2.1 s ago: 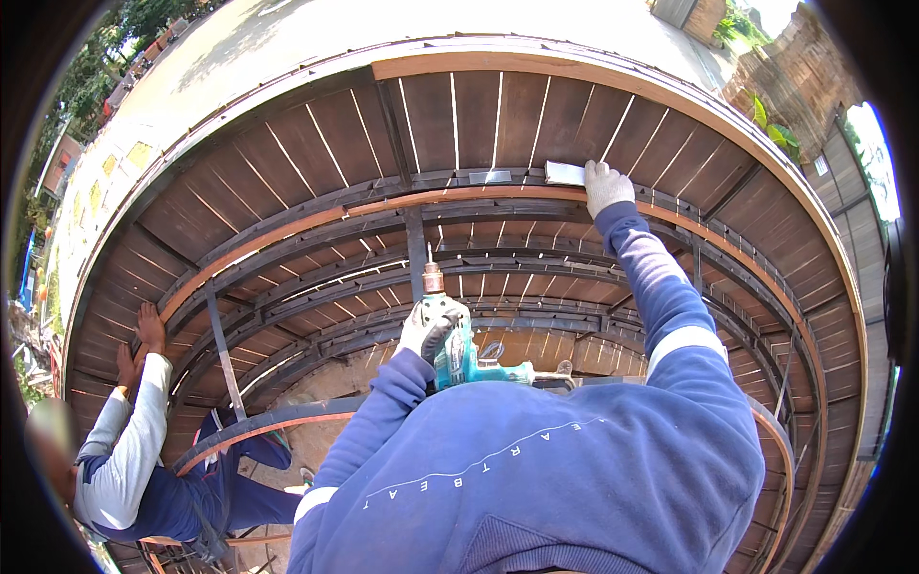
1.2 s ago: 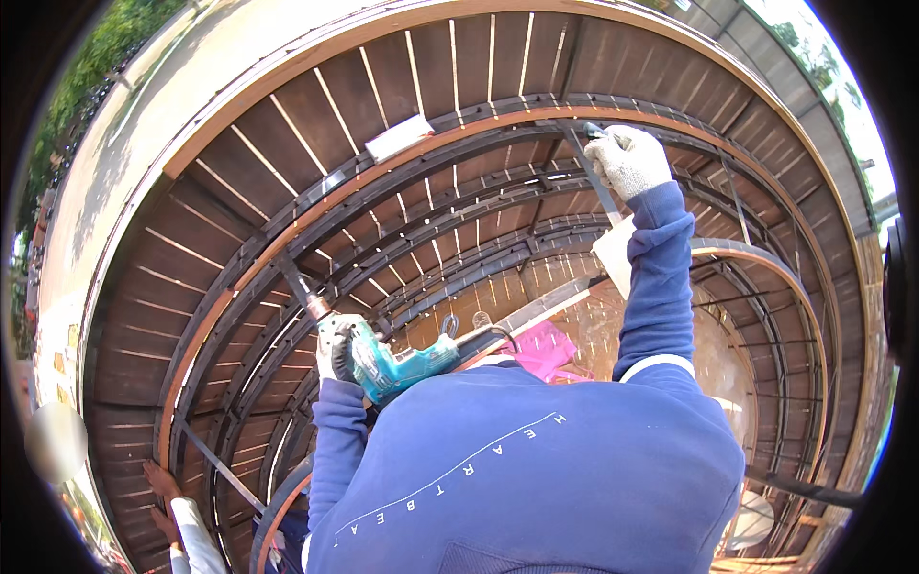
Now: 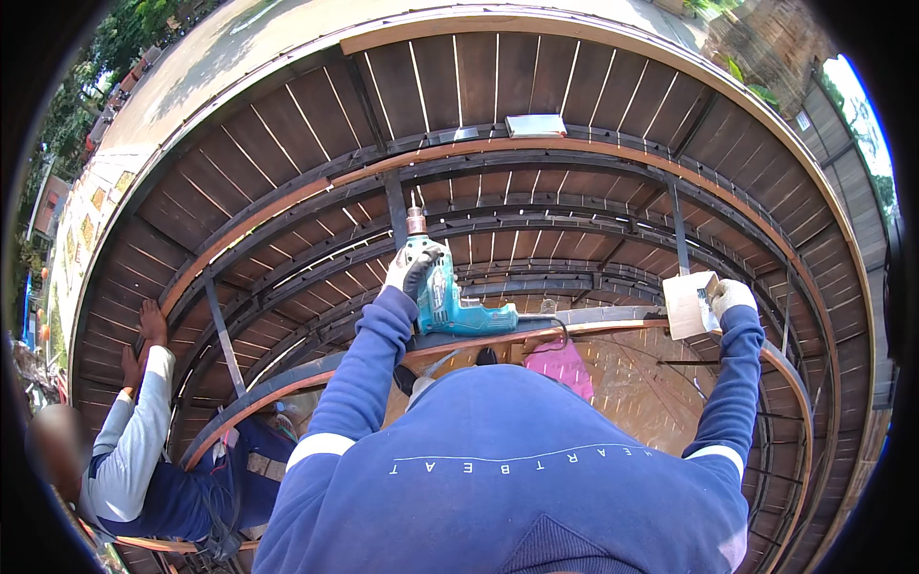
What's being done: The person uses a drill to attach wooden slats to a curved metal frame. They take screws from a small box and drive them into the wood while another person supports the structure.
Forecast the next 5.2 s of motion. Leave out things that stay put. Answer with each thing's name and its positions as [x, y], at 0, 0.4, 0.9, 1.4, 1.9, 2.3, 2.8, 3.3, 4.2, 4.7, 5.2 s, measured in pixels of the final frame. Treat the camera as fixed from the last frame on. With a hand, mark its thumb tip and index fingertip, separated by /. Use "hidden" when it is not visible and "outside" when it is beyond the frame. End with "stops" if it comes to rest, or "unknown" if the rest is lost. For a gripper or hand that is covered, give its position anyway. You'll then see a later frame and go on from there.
teal electric drill: [437, 291] [470, 302] [478, 308] [473, 297] [484, 252] [485, 243] [486, 245] [485, 245] [493, 238] stops
small metal screw: hidden hidden [521, 223] [473, 172] [457, 163] [458, 155] [462, 159] stops
left hand: [433, 251]/[432, 245] [481, 300]/[469, 261] [493, 329]/[480, 277] [487, 276]/[474, 255] [478, 214]/[479, 214] [483, 203]/[475, 206] [484, 209]/[477, 212] [485, 213]/[480, 215] [487, 208]/[490, 207] [489, 202]/[493, 200] [488, 193]/[494, 198]
right hand: [718, 297]/[717, 295] [627, 245]/[615, 229] [541, 221]/[528, 215] [531, 232]/[535, 162] [510, 286]/[515, 245] [516, 273]/[512, 238] [519, 279]/[514, 242] [514, 281]/[514, 245] [517, 274]/[521, 245] stops

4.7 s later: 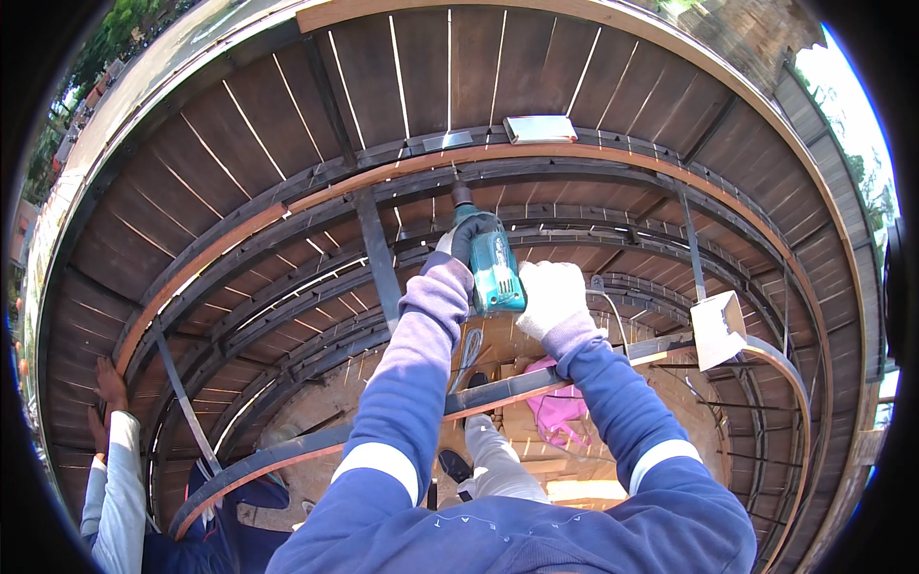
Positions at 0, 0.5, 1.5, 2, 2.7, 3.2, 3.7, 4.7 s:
teal electric drill: [491, 264] [492, 263] [491, 260] [487, 259] [479, 256] [447, 406] [410, 415] [420, 417]
left hand: [486, 225]/[489, 221] [485, 213]/[489, 217] [481, 215]/[487, 217] [476, 211]/[483, 214] [470, 209]/[483, 218] [401, 367]/[424, 345] [379, 373]/[403, 364] [392, 370]/[407, 363]
right hand: [522, 306]/[527, 283] [520, 304]/[524, 278] [522, 298]/[525, 274] [514, 296]/[521, 265] [520, 291]/[518, 268] [586, 390]/[582, 355] [724, 314]/[723, 313] [698, 302]/[697, 295]

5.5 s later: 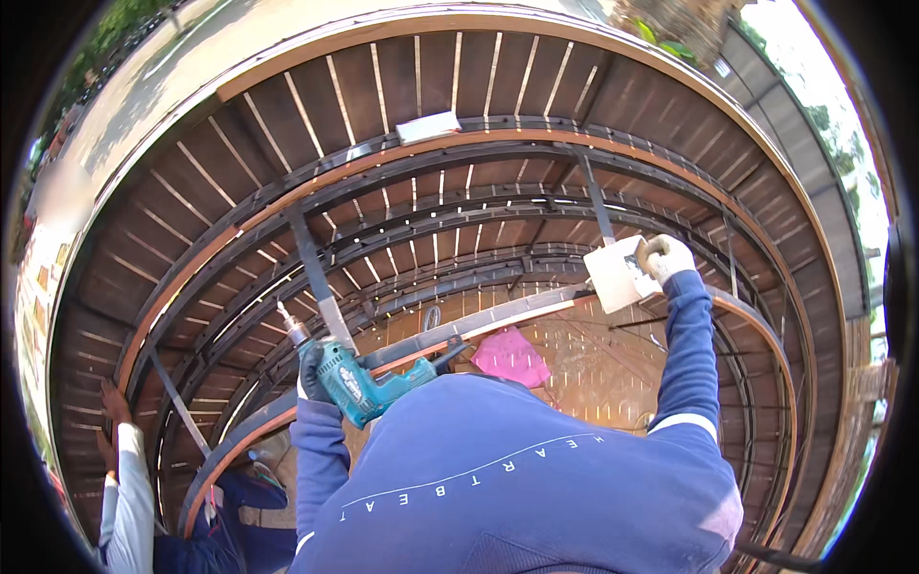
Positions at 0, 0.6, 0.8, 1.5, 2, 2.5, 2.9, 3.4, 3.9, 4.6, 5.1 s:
teal electric drill: [346, 382] [347, 381] [351, 377] [358, 380] [301, 484] [282, 535] [268, 522] [235, 500] [221, 498] stops
left hand: [311, 347]/[336, 342] [314, 347]/[336, 342] [326, 343]/[340, 337] [332, 350]/[338, 343] [280, 471]/[274, 456] [267, 526]/[258, 513] [260, 514]/[247, 503] [230, 492]/[219, 483] [221, 492]/[211, 482] stops
right hand: [652, 255]/[647, 252] [620, 263]/[615, 255] [623, 265]/[623, 255] [536, 287]/[522, 274] [404, 427]/[385, 437] [320, 498]/[312, 499] [277, 489]/[270, 485] [208, 447]/[201, 446] [250, 486]/[249, 489] [208, 483]/[191, 476] [163, 480]/[161, 457]

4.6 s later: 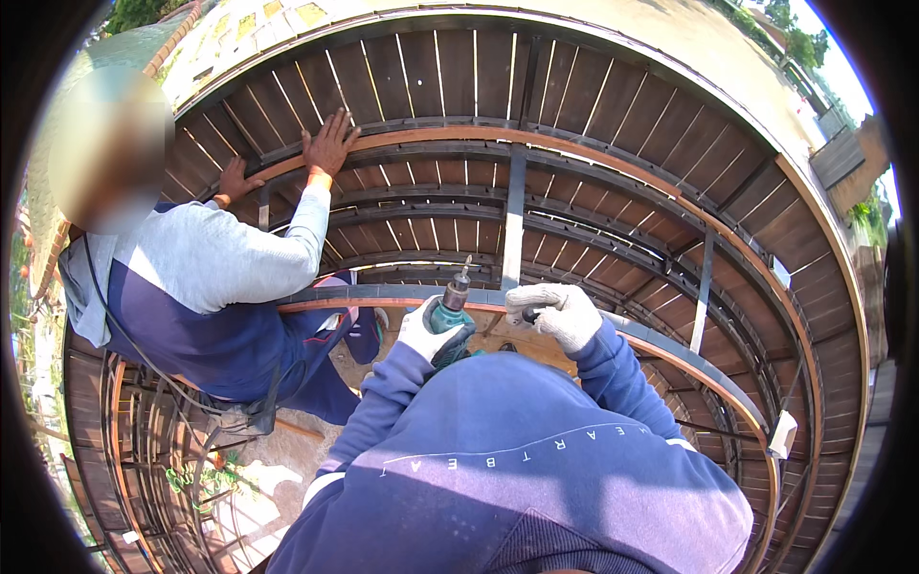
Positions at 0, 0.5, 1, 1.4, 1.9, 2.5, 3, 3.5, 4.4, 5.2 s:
teal electric drill: [449, 330] [456, 324] [456, 319] [457, 317] [448, 307] [446, 239] [431, 211] [426, 209] stops
small metal screw: hidden [485, 268] [473, 239] [465, 220] [457, 200] [429, 152] [416, 141] stops
left hand: [469, 330]/[454, 306] [475, 333]/[456, 302] [475, 327]/[457, 298] [473, 324]/[458, 301] [462, 283]/[458, 271] [439, 199]/[455, 209] [427, 181]/[438, 186] [428, 177]/[434, 186] stops
right hand: [542, 323]/[513, 296] [544, 278]/[496, 244] [515, 294]/[491, 245] [511, 310]/[486, 252] [495, 323]/[492, 264] [476, 279]/[475, 236] [456, 242]/[454, 205] [450, 243]/[453, 220] [443, 245]/[448, 232] [442, 243]/[446, 228]

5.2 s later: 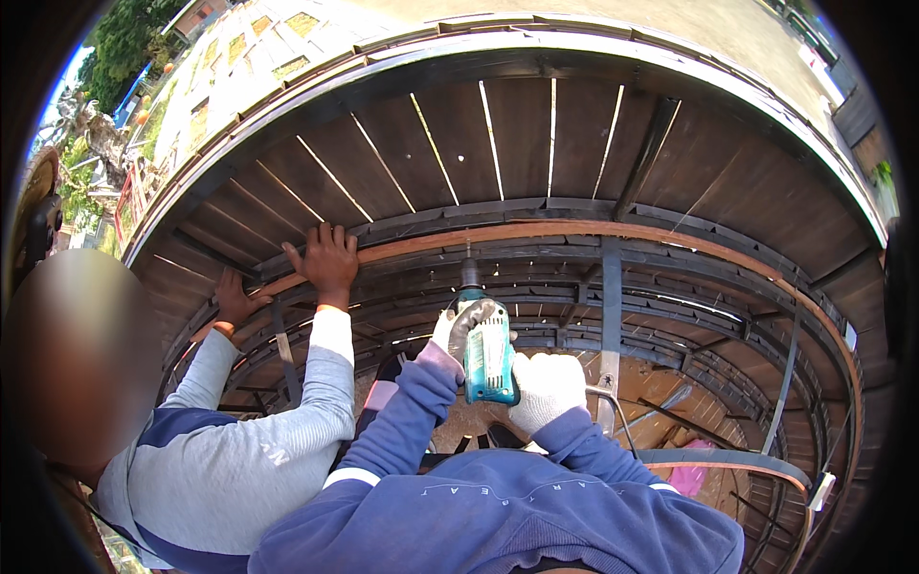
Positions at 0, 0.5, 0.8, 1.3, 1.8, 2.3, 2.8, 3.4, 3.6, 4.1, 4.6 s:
teal electric drill: [485, 349] [487, 364] [505, 401] [557, 487] [588, 454] [581, 469] [579, 454] [583, 460] [584, 464] stops
open cardboard screw box: [821, 492] [821, 492] [821, 492] [821, 492] [821, 492] [812, 482] [811, 478] [768, 464] [772, 470] stops
left hand: [484, 302]/[494, 306] [483, 327]/[493, 321] [494, 334]/[503, 336] [568, 471]/[582, 449] [601, 410]/[611, 408] [590, 427]/[595, 420] [586, 409]/[595, 407] [584, 424]/[592, 416] [586, 426]/[593, 417] [592, 426]/[600, 418] [595, 425]/[600, 416]
right hand: [518, 392]/[523, 373] [510, 419]/[528, 384] [543, 442]/[549, 399] [580, 502]/[594, 478] [775, 500]/[788, 494] [814, 492]/[805, 497] [809, 491]/[817, 493] [781, 454]/[778, 448] [792, 449]/[792, 445] [783, 445]/[781, 439] [778, 453]/[778, 446]

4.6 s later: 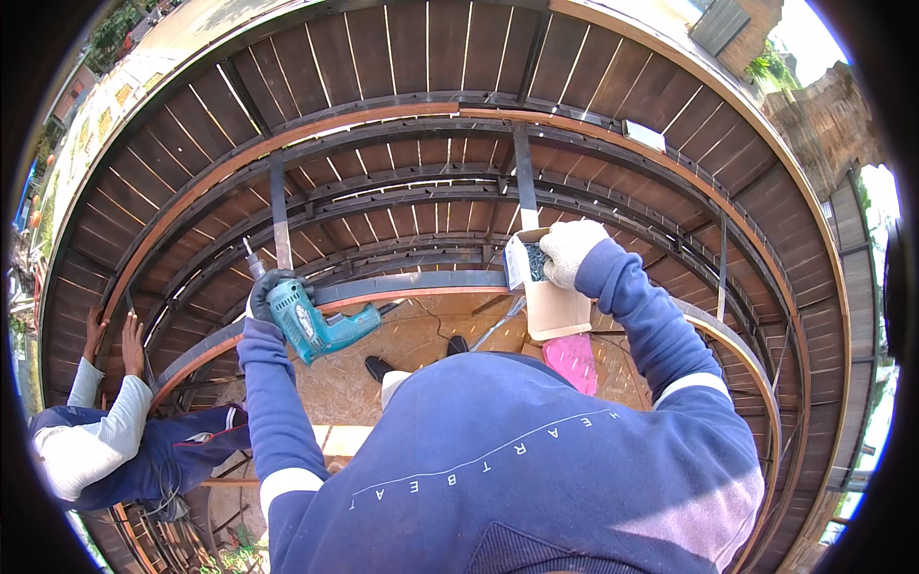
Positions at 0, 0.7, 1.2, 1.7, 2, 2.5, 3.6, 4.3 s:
teal electric drill: [299, 317] [305, 312] [313, 313] [275, 379] [244, 391] [236, 389] [204, 330] [176, 319]
small metal screw: hidden hidden hidden hidden hidden [205, 371] [174, 243] [137, 262]
left hand: [273, 274]/[288, 272] [281, 268]/[293, 269] [294, 271]/[298, 271] [276, 359]/[274, 347] [253, 392]/[252, 374] [248, 400]/[248, 380] [200, 303]/[208, 294] [156, 285]/[173, 284]
right hand: [555, 261]/[558, 257] [565, 250]/[559, 246] [530, 253]/[519, 241] [274, 342]/[252, 336] [213, 358]/[200, 353] [212, 367]/[198, 365] [230, 325]/[210, 264] [203, 338]/[183, 303]

